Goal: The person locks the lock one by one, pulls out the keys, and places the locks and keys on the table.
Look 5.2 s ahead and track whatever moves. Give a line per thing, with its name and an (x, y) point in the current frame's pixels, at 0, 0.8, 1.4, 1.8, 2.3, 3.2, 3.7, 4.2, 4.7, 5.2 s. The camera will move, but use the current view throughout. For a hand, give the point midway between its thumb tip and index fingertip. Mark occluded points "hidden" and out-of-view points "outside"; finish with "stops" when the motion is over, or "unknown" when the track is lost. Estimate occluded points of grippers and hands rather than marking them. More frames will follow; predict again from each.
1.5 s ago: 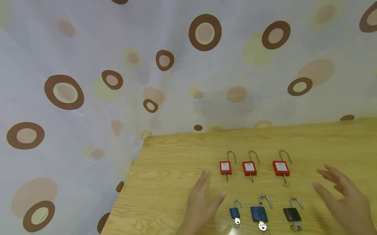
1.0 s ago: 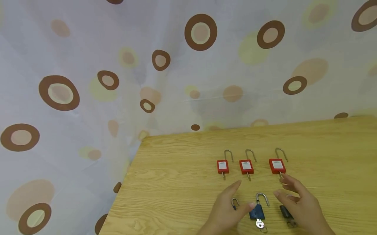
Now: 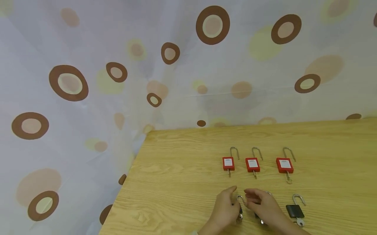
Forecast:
small blue padlock: (240, 211) (236, 209) (237, 202) (239, 199) (249, 197) (253, 206) (251, 204) (251, 203) (248, 202) (248, 202)
small silver key with ring: hidden (237, 218) (239, 210) (242, 209) (253, 207) (256, 218) (253, 216) stops
left hand: (239, 191) (239, 199) (238, 195) (239, 194) (250, 193) (255, 201) (255, 200) (255, 198) (253, 196) (252, 195)
right hand: (247, 192) (241, 200) (241, 193) (244, 191) (255, 188) (252, 188) (251, 185) (251, 184) stops

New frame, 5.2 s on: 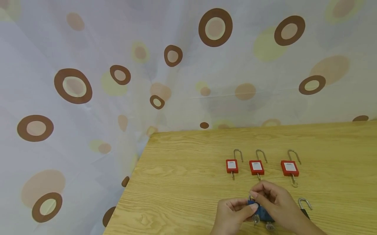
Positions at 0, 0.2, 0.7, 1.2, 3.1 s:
small blue padlock: (253, 206) (249, 200) (247, 199) (247, 201) (236, 208)
small silver key with ring: (256, 218) (251, 212) (250, 211) (250, 213) (244, 228)
left hand: (256, 199) (252, 194) (249, 192) (250, 194) (239, 202)
right hand: (252, 188) (256, 191) (252, 205) (253, 209) (247, 211)

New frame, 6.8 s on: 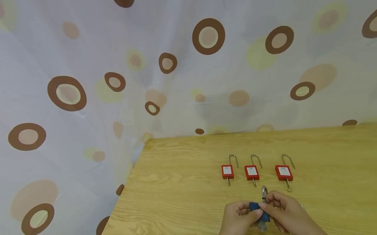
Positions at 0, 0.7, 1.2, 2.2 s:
large blue padlock: (259, 211) (261, 221) stops
large silver key with ring: (262, 227) (263, 234) stops
left hand: (263, 205) (265, 212) stops
right hand: (262, 198) (259, 193) (257, 191) (260, 201)

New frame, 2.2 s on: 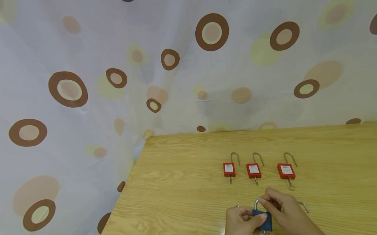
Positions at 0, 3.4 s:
large blue padlock: (262, 220) (255, 209)
left hand: (266, 210) (258, 201)
right hand: (263, 199) (278, 224)

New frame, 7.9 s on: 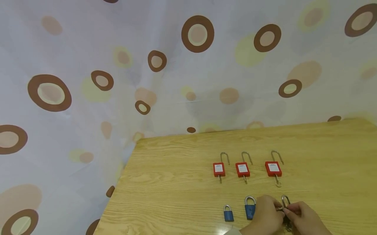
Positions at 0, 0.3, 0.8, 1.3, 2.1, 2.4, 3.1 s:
black padlock: (282, 211) (281, 203) (273, 200) (270, 206) (269, 210) stops
silver keys on ring: (287, 225) (283, 216) (275, 214) (272, 220) (272, 223) (271, 224) (270, 226)
right hand: (286, 205) (286, 195) (279, 190) (273, 186) (264, 186) (263, 188) (264, 192)

